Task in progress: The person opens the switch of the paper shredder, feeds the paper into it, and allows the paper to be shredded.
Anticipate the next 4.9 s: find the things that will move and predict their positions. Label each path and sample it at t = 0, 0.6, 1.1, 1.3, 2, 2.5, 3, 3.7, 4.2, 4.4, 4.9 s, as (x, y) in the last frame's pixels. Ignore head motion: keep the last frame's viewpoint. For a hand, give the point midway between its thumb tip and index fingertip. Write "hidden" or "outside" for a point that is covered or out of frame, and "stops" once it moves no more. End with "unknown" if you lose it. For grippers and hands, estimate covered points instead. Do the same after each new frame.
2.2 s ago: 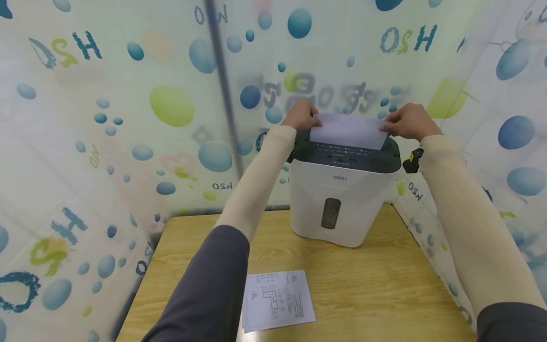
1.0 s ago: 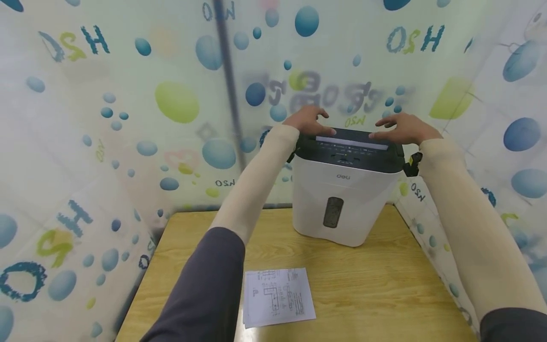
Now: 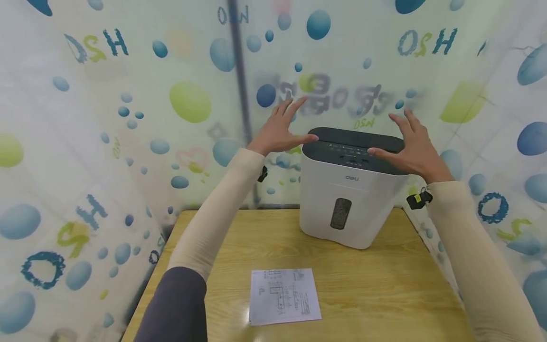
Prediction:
left hand: (306, 118) (279, 137) (258, 168) (251, 182) unknown
right hand: (378, 131) (355, 155) (335, 182) (327, 194) (312, 240) (301, 270) (290, 292) (289, 294) (293, 285) stops

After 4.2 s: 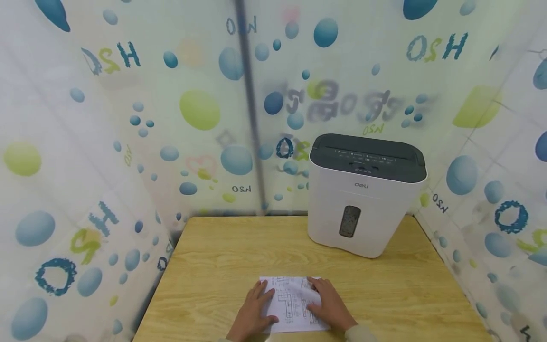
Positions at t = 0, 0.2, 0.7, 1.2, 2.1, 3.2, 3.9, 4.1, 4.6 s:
white paper sheet with printed diagram: (291, 303) (293, 303) (292, 306) (294, 303) (299, 284) (325, 233) (341, 198) (347, 189) (359, 165)
left hand: (272, 306) (271, 301) (262, 292) (261, 286) (266, 269) (289, 215) (302, 178) (305, 168) (318, 141)
right hand: (302, 294) (303, 291) (305, 292) (309, 283) (323, 269) (348, 219) (373, 189) (379, 180) (395, 153)

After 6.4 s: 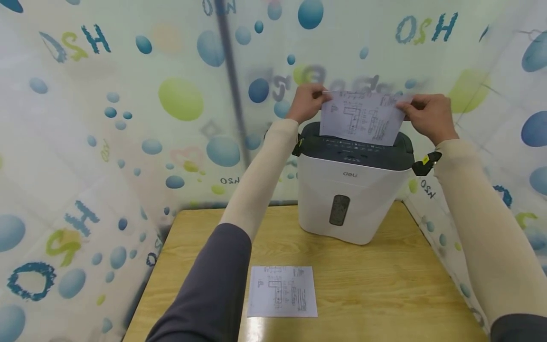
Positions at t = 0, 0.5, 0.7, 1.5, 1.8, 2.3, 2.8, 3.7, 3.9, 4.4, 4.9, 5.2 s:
white paper sheet with printed diagram: (363, 118) (364, 117) (363, 118) (363, 118) (362, 121) (359, 125) (358, 130) hidden hidden hidden hidden hidden
left hand: (328, 97) (327, 98) (327, 98) (325, 101) (323, 107) (323, 113) (324, 120) (328, 107) (326, 107) (314, 110) (290, 137) (276, 158)
right hand: (395, 103) (395, 103) (396, 102) (394, 103) (392, 111) (389, 124) (386, 134) (378, 121) (375, 120) (359, 130) (339, 157) (327, 175)

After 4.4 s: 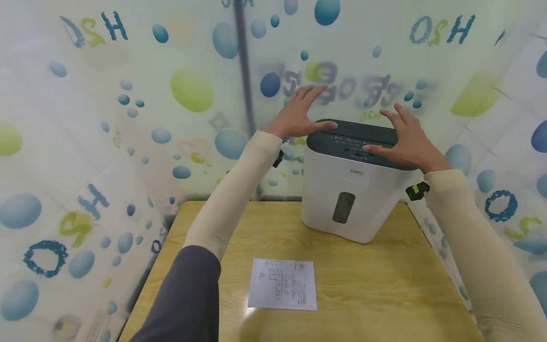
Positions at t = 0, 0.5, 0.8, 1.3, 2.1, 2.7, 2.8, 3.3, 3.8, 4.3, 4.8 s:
left hand: (326, 106) (301, 132) (285, 153) (267, 189) (264, 244) (264, 273) (264, 277) (265, 282) (264, 282) (265, 278) (257, 270)
right hand: (370, 128) (348, 154) (336, 172) (320, 201) (304, 256) (295, 280) (295, 280) (297, 281) (296, 276) (301, 271) (303, 268)

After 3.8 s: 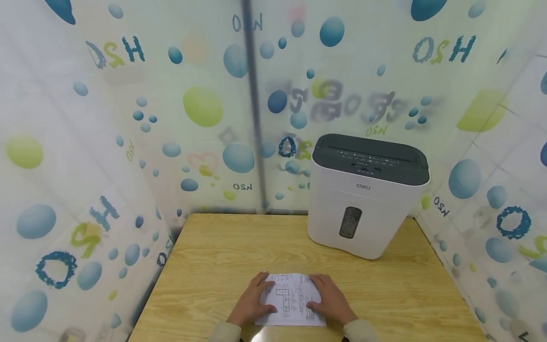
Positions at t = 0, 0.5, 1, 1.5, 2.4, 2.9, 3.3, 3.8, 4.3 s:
white paper sheet with printed diagram: (291, 299) (291, 300) (291, 302) (294, 300) (302, 283) (309, 262) (319, 245) (330, 221) (346, 193)
left hand: (270, 297) (271, 293) (263, 284) (262, 279) (271, 262) (277, 242) (286, 224) (294, 198) (306, 168)
right hand: (303, 291) (307, 286) (310, 282) (316, 280) (327, 267) (336, 248) (346, 232) (361, 210) (380, 183)

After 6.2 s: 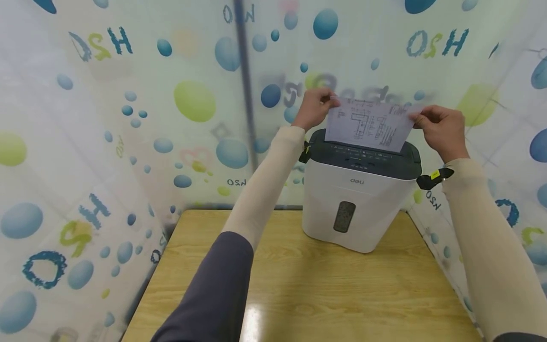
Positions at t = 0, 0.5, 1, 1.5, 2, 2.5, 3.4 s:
white paper sheet with printed diagram: (370, 124) (372, 129) (371, 133) (369, 136) (367, 139) (364, 144) hidden
left hand: (335, 102) (338, 107) (335, 114) (334, 120) (332, 127) (333, 132) (307, 119)
right hand: (405, 115) (405, 121) (402, 128) (399, 135) (397, 143) (393, 143) (384, 140)

